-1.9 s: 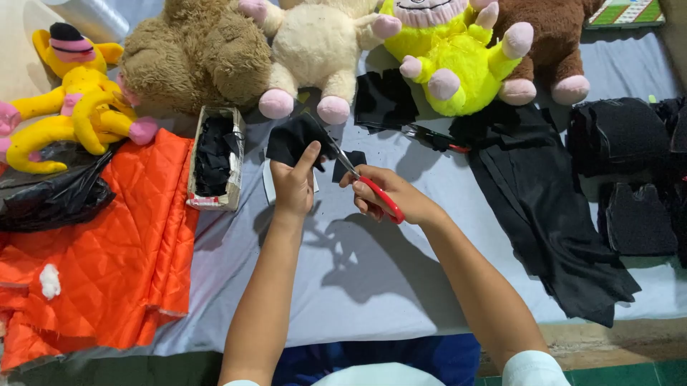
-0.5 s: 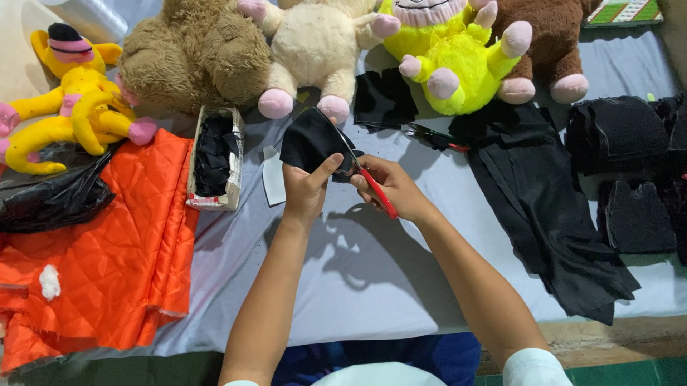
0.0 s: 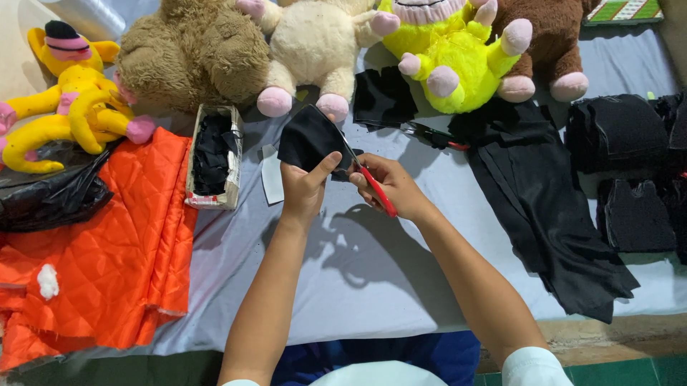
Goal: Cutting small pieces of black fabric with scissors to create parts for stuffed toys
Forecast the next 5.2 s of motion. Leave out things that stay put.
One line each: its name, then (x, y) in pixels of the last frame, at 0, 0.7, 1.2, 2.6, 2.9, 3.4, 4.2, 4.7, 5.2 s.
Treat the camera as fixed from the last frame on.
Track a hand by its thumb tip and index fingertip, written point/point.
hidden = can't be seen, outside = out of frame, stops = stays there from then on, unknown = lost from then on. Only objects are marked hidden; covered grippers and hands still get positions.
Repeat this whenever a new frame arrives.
red-handled scissors: (363, 172) (364, 170) (365, 170) (394, 147) (387, 149) (367, 183) (365, 175) stops
black fabric piece: (310, 139) (304, 136) (304, 136) (353, 167) (350, 163) (310, 144) (326, 149) stops
left hand: (341, 145)/(322, 133) (331, 145)/(311, 125) (332, 145)/(309, 125) (352, 157)/(340, 138) (334, 150)/(345, 142) (324, 146)/(304, 115) (343, 155)/(314, 116) stops
right hand: (351, 176)/(347, 176) (351, 176)/(350, 179) (351, 178)/(350, 180) (369, 160)/(378, 136) (372, 157)/(372, 143) (355, 182)/(351, 201) (353, 182)/(350, 182) stops

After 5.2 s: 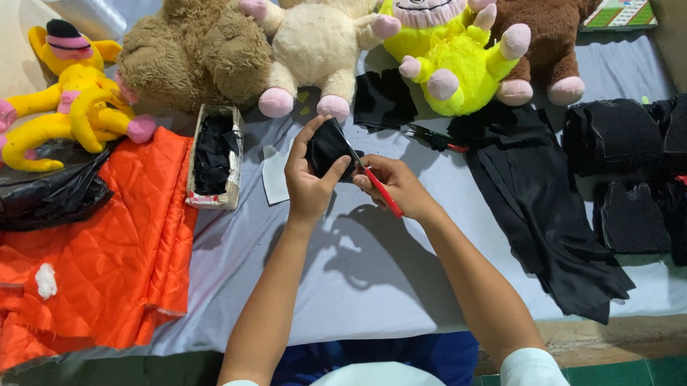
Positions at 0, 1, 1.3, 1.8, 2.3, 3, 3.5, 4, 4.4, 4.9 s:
left hand: (348, 154)/(318, 117) (352, 149)/(330, 115) (348, 147)/(324, 111) (352, 149)/(326, 111) (355, 151)/(331, 114) (354, 150)/(328, 112) (359, 152)/(332, 113) (357, 151)/(328, 112) stops

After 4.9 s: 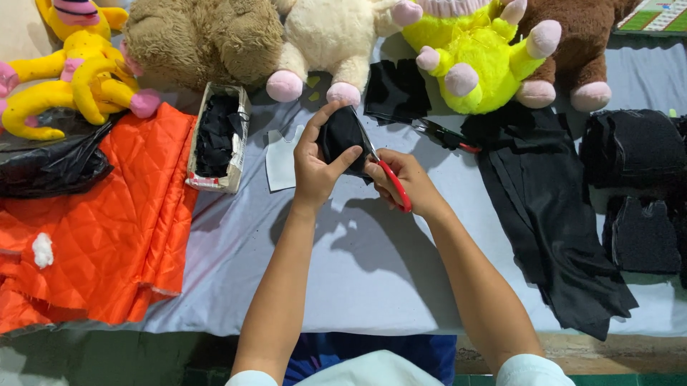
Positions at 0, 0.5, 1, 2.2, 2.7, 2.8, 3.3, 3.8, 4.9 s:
red-handled scissors: (382, 163) (385, 161) (385, 162) (430, 134) (425, 129) (424, 129) (425, 130) (414, 134) (396, 151)
black fabric piece: (341, 135) (349, 139) (350, 140) (372, 182) (372, 182) (372, 182) (372, 182) (370, 179) (366, 169)
black fabric trimmings: hidden hidden hidden (362, 137) (354, 137) (349, 130) hidden hidden hidden
left hand: (360, 145)/(335, 100) (373, 151)/(349, 104) (372, 152)/(348, 104) (363, 145)/(364, 123) (357, 138)/(360, 136) (347, 130)/(351, 128) (299, 113)/(274, 97) (368, 168)/(367, 161) (350, 149)/(359, 148)
right hand: (366, 168)/(365, 177) (369, 161)/(368, 173) (369, 163)/(370, 176) (414, 128)/(408, 130) (410, 130)/(405, 130) (409, 131)/(405, 130) (408, 131)/(404, 129) (395, 139)/(409, 128) (383, 157)/(387, 147)

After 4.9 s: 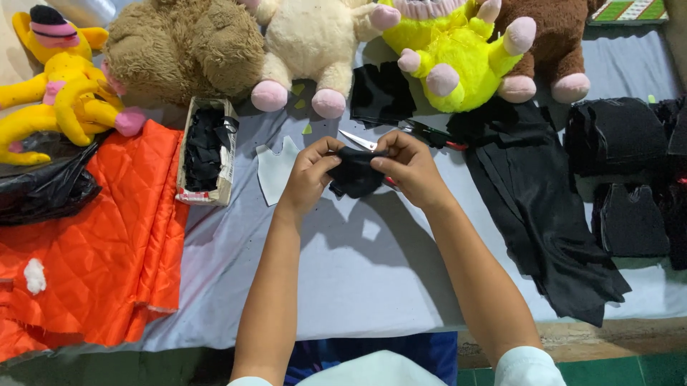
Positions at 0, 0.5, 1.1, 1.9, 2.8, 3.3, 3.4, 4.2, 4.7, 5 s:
black fabric piece: (355, 173) (369, 184) (352, 161) (365, 164) (376, 157) (353, 103) (362, 94) (377, 90) (369, 94) (366, 94)
folded black fabric piece: (349, 155) (349, 155) (349, 155) (349, 155) (349, 155) (349, 155) (349, 155) (352, 168) stops
left hand: (338, 154)/(347, 153) (358, 170)/(358, 172) (335, 137)/(349, 142) (358, 152)/(363, 144) (353, 146)/(362, 135) (325, 133)/(332, 125) (321, 132)/(330, 128) (351, 156)/(350, 156) (348, 154)/(346, 160) (346, 153)/(345, 159)
right hand: (371, 160)/(375, 150) (377, 167)/(372, 142) (378, 143)/(366, 157) (385, 140)/(383, 141) (400, 130)/(397, 132) (364, 71)/(364, 71) (377, 66)/(374, 69) (397, 125)/(390, 113) (393, 92)/(376, 81) (389, 93)/(374, 75)

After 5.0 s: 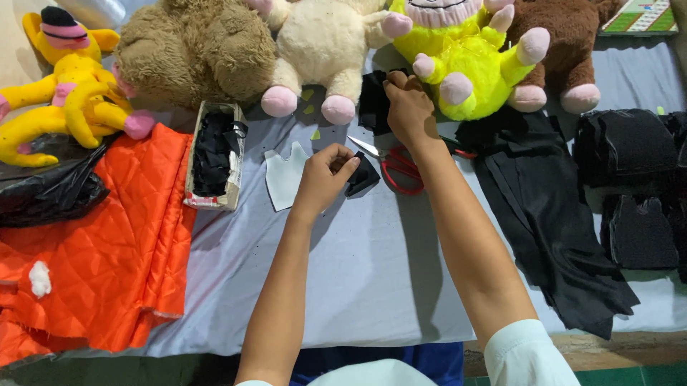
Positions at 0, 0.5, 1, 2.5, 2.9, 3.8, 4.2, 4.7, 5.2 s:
red-handled scissors: (389, 162) (389, 162) (389, 162) (389, 162) (389, 162) (392, 156) (396, 159) (381, 174) (372, 179)
black fabric piece: (376, 100) (376, 99) (374, 100) (393, 99) stops
folded black fabric piece: (362, 175) (363, 176) (363, 176) (367, 161) (383, 145) (337, 148) (339, 147) (320, 124) (325, 121)
left hand: (356, 160)/(355, 165) (357, 160)/(356, 165) (356, 159)/(355, 165) (339, 144)/(341, 127) (356, 150)/(362, 146) (341, 146)/(323, 126) (332, 142)/(329, 120) (323, 136)/(303, 100) (331, 140)/(309, 100)
right hand: (398, 99)/(384, 81) (393, 98)/(383, 79) (382, 93)/(381, 86) (388, 159)/(393, 153) (396, 155)/(389, 132) (401, 162)/(403, 153) (394, 164)/(399, 152) (384, 186)/(373, 191) (370, 192)/(361, 195)

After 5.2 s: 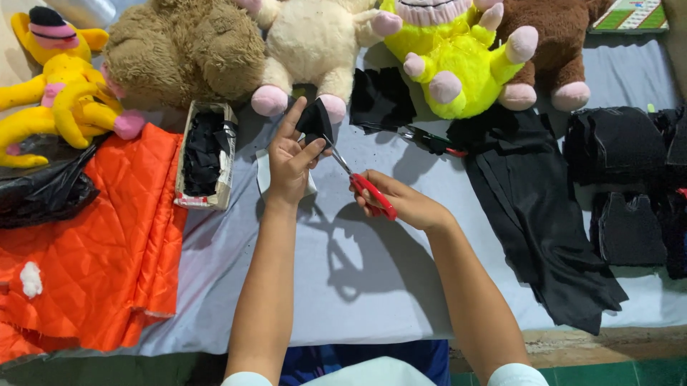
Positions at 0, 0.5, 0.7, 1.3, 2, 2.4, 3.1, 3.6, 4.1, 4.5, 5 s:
folded black fabric piece: (315, 121) (314, 124) (313, 125) (311, 126) (316, 129) (311, 129) (305, 126) (302, 125) (303, 126) (320, 131) (329, 136)
left hand: (321, 140)/(299, 100) (310, 138)/(297, 106) (306, 136)/(295, 109) (320, 141)/(289, 94) (328, 149)/(296, 98) (326, 149)/(293, 95) (321, 148)/(287, 94) (320, 149)/(284, 91) (321, 153)/(287, 93) (335, 163)/(310, 99) (347, 169)/(323, 103)
right hand: (360, 192)/(352, 195) (349, 186)/(344, 187) (349, 187)/(346, 185) (347, 189)/(343, 189) (351, 186)/(348, 189) (347, 188)/(345, 190) (348, 192)/(349, 194) (349, 194)/(351, 197) (352, 190)/(353, 205) (349, 184)/(351, 197) (347, 183)/(350, 190)

